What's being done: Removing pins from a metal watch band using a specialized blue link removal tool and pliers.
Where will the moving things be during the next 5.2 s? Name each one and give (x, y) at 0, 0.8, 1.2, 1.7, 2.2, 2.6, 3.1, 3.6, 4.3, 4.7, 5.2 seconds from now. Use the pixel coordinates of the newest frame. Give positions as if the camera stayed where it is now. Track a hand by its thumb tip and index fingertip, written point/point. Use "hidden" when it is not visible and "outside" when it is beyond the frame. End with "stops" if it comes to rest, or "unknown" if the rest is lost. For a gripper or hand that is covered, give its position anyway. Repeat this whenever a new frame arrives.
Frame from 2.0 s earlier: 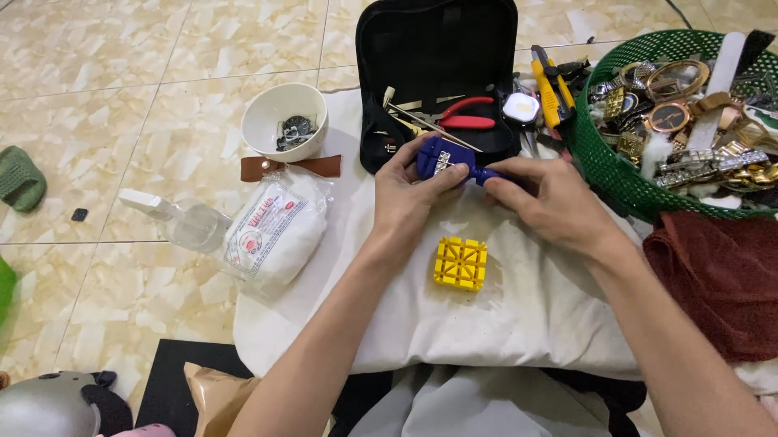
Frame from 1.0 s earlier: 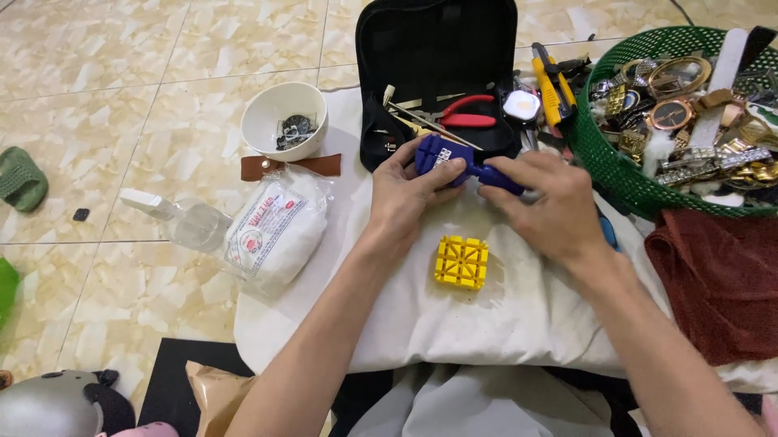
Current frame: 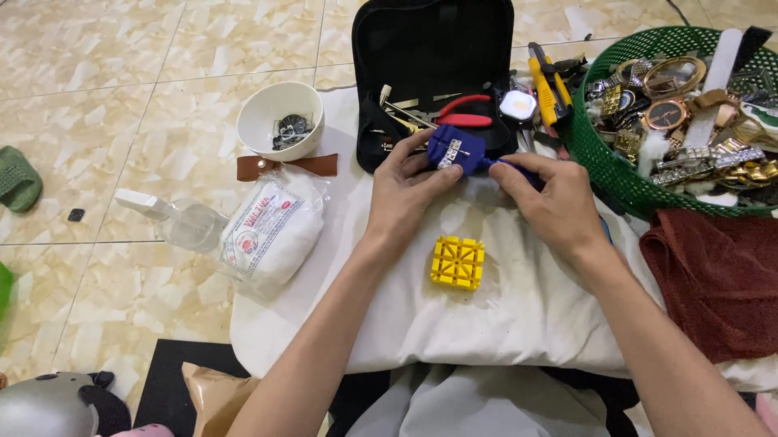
blue link removal tool: (474, 159) (472, 166) (468, 167) (465, 205) stops
metal watch band: (450, 154) (444, 162) (441, 161) (442, 154) (406, 142) (403, 145) (432, 136) (417, 133) (449, 134) (446, 130) (430, 153)
red-handled pliers: (442, 114) (442, 114) (442, 114) (442, 114) (450, 116) (482, 69) (496, 147) (490, 139) (477, 152) (473, 152) (501, 160)
left hand: (464, 172)/(432, 130) (445, 177)/(430, 165) (437, 184)/(427, 167) (433, 158)/(429, 155) (407, 153)/(404, 150) (407, 156)/(400, 153) (437, 141)/(434, 140) (425, 141)/(421, 139) (450, 134)/(450, 132) (450, 136)/(448, 134) (454, 152)/(449, 147)
right hand: (493, 173)/(492, 171) (492, 172)/(494, 166) (484, 182)/(489, 173) (495, 135)/(493, 124) (463, 107)/(460, 105) (511, 74)/(505, 66) (530, 137)/(526, 138) (518, 138)/(515, 131) (509, 143)/(503, 142) (462, 190)/(484, 138) (494, 174)/(500, 151)

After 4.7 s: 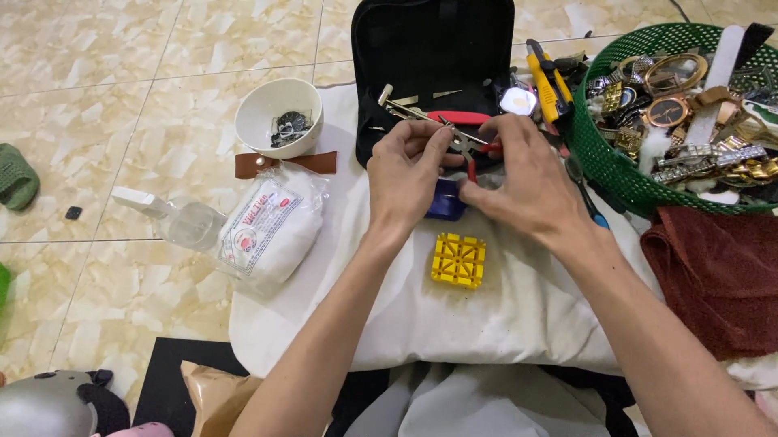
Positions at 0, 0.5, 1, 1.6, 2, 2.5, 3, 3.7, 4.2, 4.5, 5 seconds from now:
metal watch band: (444, 126) (428, 150) (431, 158) (430, 160) (430, 159) (433, 158) (440, 164) (443, 156) (438, 177) (444, 185) (433, 179)
red-handled pliers: (472, 149) (500, 157) (496, 169) (496, 170) (495, 169) (499, 168) (505, 157) (498, 156) (507, 174) (503, 183) (500, 181)
left hand: (448, 133)/(446, 131) (452, 149)/(447, 144) (455, 162)/(446, 153) (455, 164)/(446, 150) (455, 164)/(446, 151) (458, 163)/(449, 152) (462, 174)/(455, 162) (453, 162)/(451, 152) (447, 182)/(448, 176) (450, 195)/(454, 186) (439, 190)/(441, 177)
right hand: (460, 187)/(483, 135) (492, 172)/(499, 148) (490, 175)/(500, 162) (489, 175)/(498, 164) (490, 174)/(499, 164) (491, 172)/(502, 165) (502, 162)/(506, 157) (517, 168)/(511, 169) (517, 182)/(517, 174) (508, 191)/(510, 184) (506, 190)/(511, 180)

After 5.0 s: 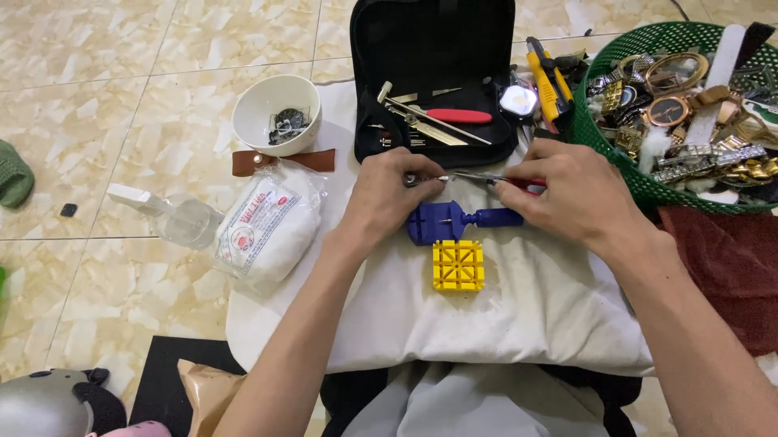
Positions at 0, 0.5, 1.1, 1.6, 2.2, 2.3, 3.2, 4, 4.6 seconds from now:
metal watch band: (430, 178) (432, 181) (430, 180) (433, 179) (435, 178) (437, 178) (436, 170) (441, 170) (440, 165)
left hand: (437, 190)/(439, 176) (433, 192)/(437, 179) (432, 190)/(436, 175) (433, 186)/(439, 172) (432, 184)/(438, 171) (433, 181)/(439, 172) (442, 183)/(447, 163) (446, 183)/(453, 163) (445, 176)/(449, 153)

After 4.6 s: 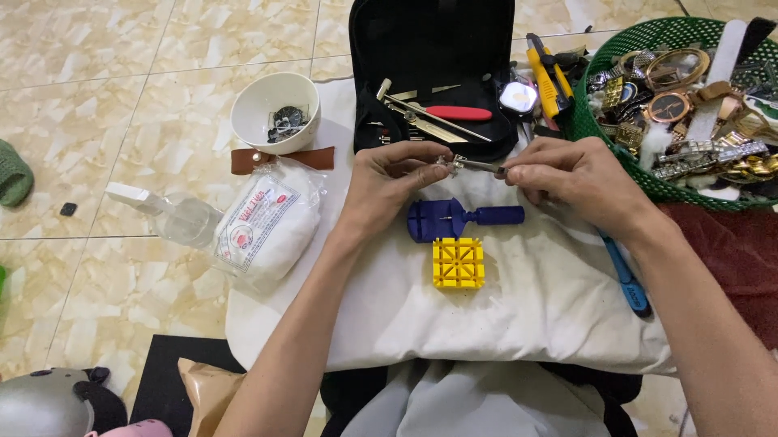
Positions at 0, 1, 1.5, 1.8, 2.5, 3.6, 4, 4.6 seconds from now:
blue link removal tool: (459, 218) (459, 218) (459, 218) (459, 218) (465, 178) (476, 165) stops
metal watch band: (440, 163) (433, 165) (428, 165) (422, 159) (420, 158) (447, 146) stops
red-handled pliers: (503, 171) (508, 169) (505, 166) (548, 139) stops
small metal watch link: (458, 161) (460, 177) (460, 177) (460, 177) hidden hidden hidden hidden
left hand: (445, 174)/(449, 151) (441, 178)/(438, 159) (438, 174)/(428, 154) (434, 165)/(424, 156) (444, 155)/(429, 155) (446, 163)/(445, 151) (447, 163)/(445, 154) (438, 167)/(441, 153)
right hand: (512, 177)/(500, 179) (515, 182)/(517, 168) (511, 181)/(504, 154) (464, 243)/(463, 194) (472, 182)/(479, 182) (475, 163)/(496, 162) (474, 163)/(492, 159) (466, 183)/(483, 157)

